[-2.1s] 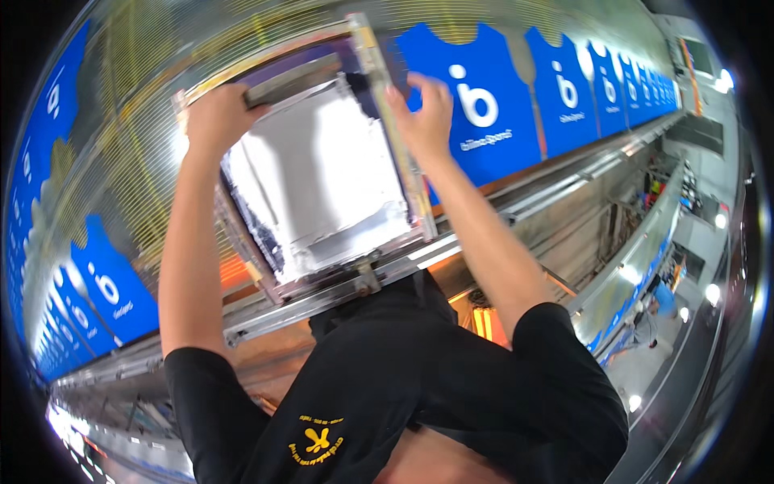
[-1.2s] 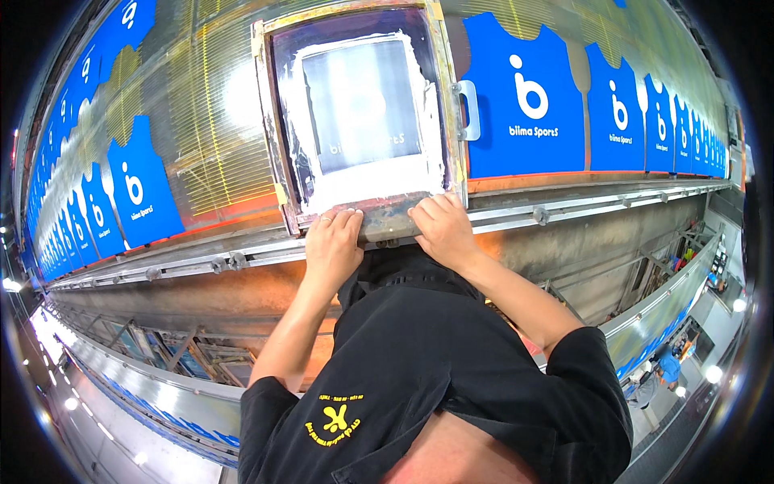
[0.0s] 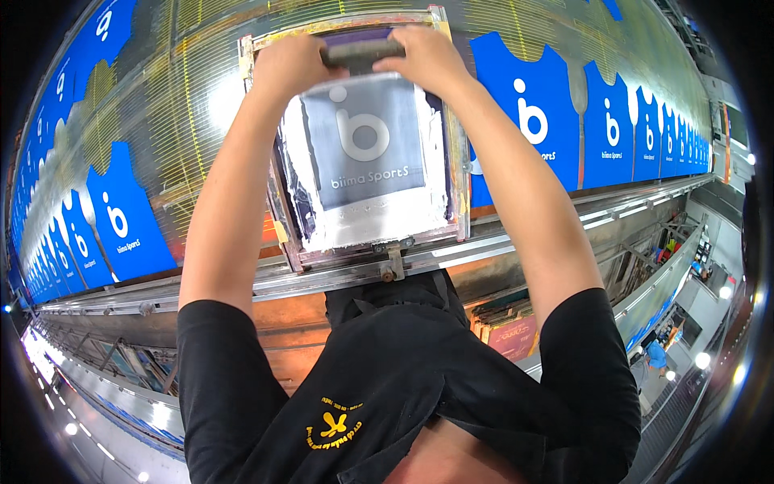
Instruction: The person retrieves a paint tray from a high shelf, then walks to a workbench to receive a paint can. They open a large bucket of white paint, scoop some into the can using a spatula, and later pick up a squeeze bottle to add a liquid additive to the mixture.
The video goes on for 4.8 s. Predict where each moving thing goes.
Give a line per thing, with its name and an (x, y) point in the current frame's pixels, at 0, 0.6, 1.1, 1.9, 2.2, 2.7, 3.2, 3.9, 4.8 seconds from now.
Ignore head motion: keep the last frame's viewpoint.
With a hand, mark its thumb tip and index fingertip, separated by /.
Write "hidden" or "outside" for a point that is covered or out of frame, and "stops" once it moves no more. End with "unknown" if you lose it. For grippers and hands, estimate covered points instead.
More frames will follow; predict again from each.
wooden screen-printing frame with white ink: (360, 143) (360, 143) (360, 143) (358, 145) (308, 168) (189, 185) (192, 185) (166, 194) (177, 203)
paint-stained wooden squeegee: (360, 53) (378, 196) (382, 105) (383, 228) (343, 245) (209, 268) (193, 280) (184, 289) (189, 293)
left hand: (343, 82)/(318, 71) (366, 220)/(341, 207) (357, 127)/(336, 108) (361, 249)/(361, 221) (317, 266)/(316, 242) (188, 286)/(183, 267) (177, 292)/(174, 272) (180, 295)/(170, 277) (183, 299)/(173, 281)
right hand: (375, 70)/(399, 55) (393, 211)/(415, 190) (477, 103)/(482, 106) (475, 93)/(472, 95) (448, 95)/(448, 93) (230, 164)/(248, 153) (387, 223)/(391, 213) (456, 229)/(445, 232) (442, 228)/(438, 248)

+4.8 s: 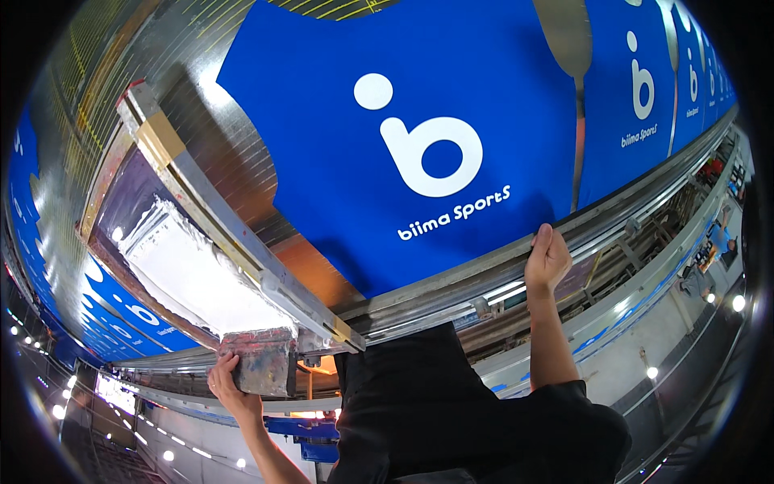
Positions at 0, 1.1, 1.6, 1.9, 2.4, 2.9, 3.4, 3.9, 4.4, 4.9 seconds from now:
wooden screen-printing frame with white ink: (196, 257) (203, 257) (211, 263) (204, 301) (198, 333) (652, 460) (726, 284) hidden hidden hidden
paint-stained wooden squeegee: (258, 362) (258, 362) (268, 344) (278, 356) (184, 381) outside (700, 250) (744, 200) hidden hidden
left hand: (254, 371)/(235, 359) (250, 376)/(235, 357) (248, 361)/(240, 348) (269, 367)/(264, 361) (188, 401)/(192, 381) outside/(423, 433) (716, 252)/(703, 222) unknown
right hand: (543, 224)/(536, 244) (541, 238)/(532, 249) (488, 231)/(479, 216) (301, 259)/(321, 230) (250, 318)/(284, 291) (672, 426)/(672, 395) (684, 325)/(679, 307) (717, 257)/(710, 243) (739, 206)/(734, 199) (740, 206)/(734, 192)

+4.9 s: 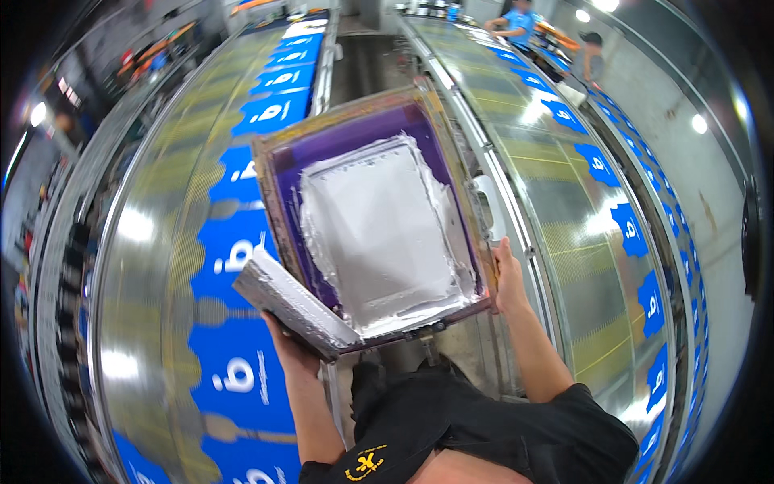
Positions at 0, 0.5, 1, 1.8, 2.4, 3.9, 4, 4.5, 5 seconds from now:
wooden screen-printing frame with white ink: (377, 224) (447, 88) (397, 37) (396, 13) outside outside outside outside (343, 1)
paint-stained wooden squeegee: (294, 305) (391, 111) (355, 56) (362, 22) (379, 5) outside outside (350, 1) (351, 3)
left hand: (260, 317)/(287, 299) (361, 120)/(376, 130) (336, 68)/(348, 73) (350, 25)/(357, 30) (371, 9)/(377, 16) (354, 0)/(357, 4) (351, 2)/(355, 6) (347, 8)/(349, 11) (350, 10)/(351, 15)
right hand: (506, 243)/(479, 256) (520, 154)/(499, 160) (454, 71)/(442, 79) (423, 24)/(417, 32) (429, 12)/(424, 17) outside outside outside (343, 4)/(345, 7)

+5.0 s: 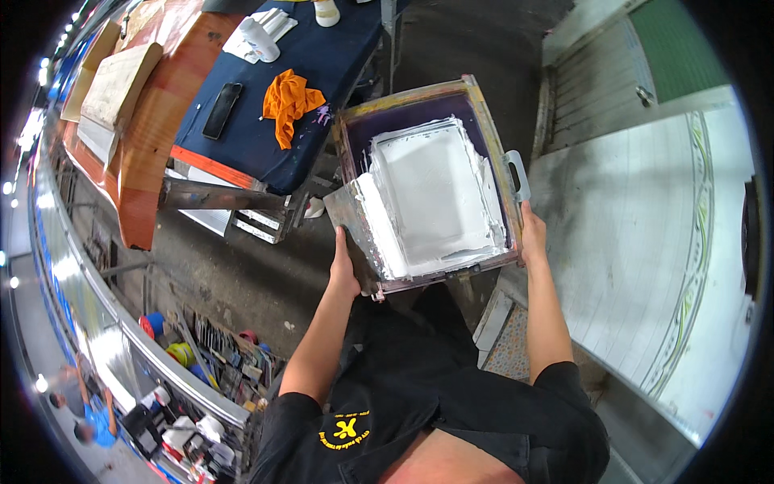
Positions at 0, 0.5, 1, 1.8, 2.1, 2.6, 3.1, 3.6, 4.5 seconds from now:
wooden screen-printing frame with white ink: (429, 188) (414, 171) (408, 174) (400, 188) stops
paint-stained wooden squeegee: (363, 236) (369, 218) (361, 221) (350, 232) (350, 232) (350, 232) hidden hidden (355, 204)
left hand: (338, 227)/(362, 230) (335, 227)/(354, 237) (340, 228)/(357, 232) (305, 438)/(307, 432) (292, 440)/(296, 434) (289, 431)/(293, 424) (294, 422)/(300, 417) (310, 416)/(316, 415) (351, 465)/(355, 466)
right hand: (526, 202)/(514, 215) (497, 157)/(490, 171) (531, 202)/(523, 212) (412, 260)/(421, 264) (371, 299)/(383, 294) (348, 315)/(362, 306) (303, 367)/(314, 363) (353, 335)/(350, 327) (370, 209)/(358, 214)

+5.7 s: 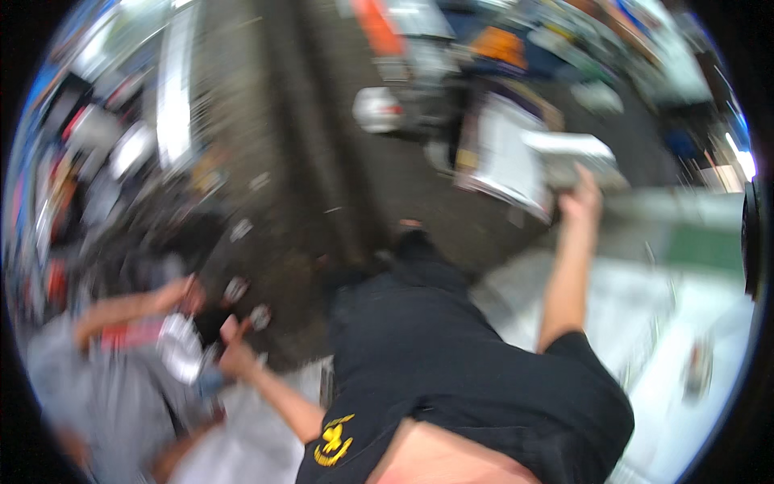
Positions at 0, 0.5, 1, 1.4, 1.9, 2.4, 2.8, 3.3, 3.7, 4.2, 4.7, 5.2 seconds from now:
paint-stained wooden squeegee: (574, 161) (558, 121) (547, 115) (532, 107) (532, 112) (537, 116) (535, 114) (523, 112) (512, 110) (533, 152) (518, 156) (509, 162)
black ink can with a red spatula in it: (200, 339) (244, 324) (213, 399) (292, 376) (292, 376) (305, 363) (289, 377) (290, 353) (292, 337) (298, 328) (300, 320) (339, 288)
left hand: (224, 309)/(203, 315) (310, 335)/(258, 311) (346, 389)/(285, 294) (368, 391)/(316, 331) (323, 397)/(296, 345) (334, 384)/(314, 326) (340, 369)/(315, 313) (362, 319)/(339, 266) (371, 295)/(351, 247) (369, 292)/(351, 245) (374, 281)/(363, 236) (395, 266)/(393, 225)
right hand: (577, 167)/(577, 159) (569, 126)/(563, 127) (549, 117)/(552, 109) (534, 106)/(534, 94) (535, 105)/(538, 96) (541, 106)/(543, 100) (534, 108)/(537, 101) (517, 110)/(516, 100) (509, 118)/(505, 105) (530, 162)/(527, 150) (510, 171)/(509, 159) (494, 170)/(496, 170)

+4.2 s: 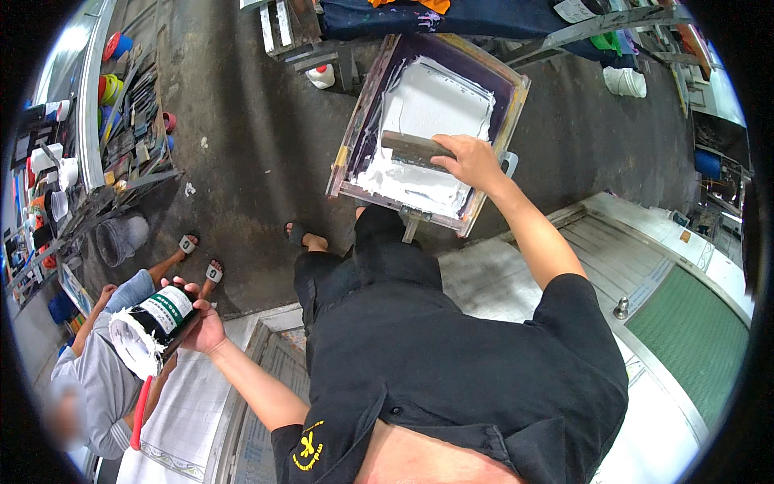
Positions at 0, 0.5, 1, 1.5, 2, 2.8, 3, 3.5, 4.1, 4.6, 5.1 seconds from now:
paint-stained wooden squeegee: (423, 152) (392, 157) (389, 160) (470, 95) hidden (231, 443) (313, 477) (487, 100) (462, 119) (426, 184) (438, 145)
black ink can with a red spatula in it: (156, 327) (157, 323) (182, 302) (254, 197) (272, 162) (232, 225) (216, 251) (204, 313) (197, 331) (206, 339) (199, 337)
left hand: (164, 325)/(164, 278) (166, 318)/(167, 274) (185, 306)/(193, 261) (230, 203)/(271, 180) (225, 161)/(295, 164) (190, 208)/(274, 226) (208, 267)/(299, 251) (201, 283)/(250, 240) (207, 302)/(234, 249) (207, 313)/(245, 266) (204, 307)/(226, 257)
right hand: (434, 161)/(436, 140) (400, 170)/(405, 151) (380, 166)/(398, 160) (496, 118)/(481, 83) unknown

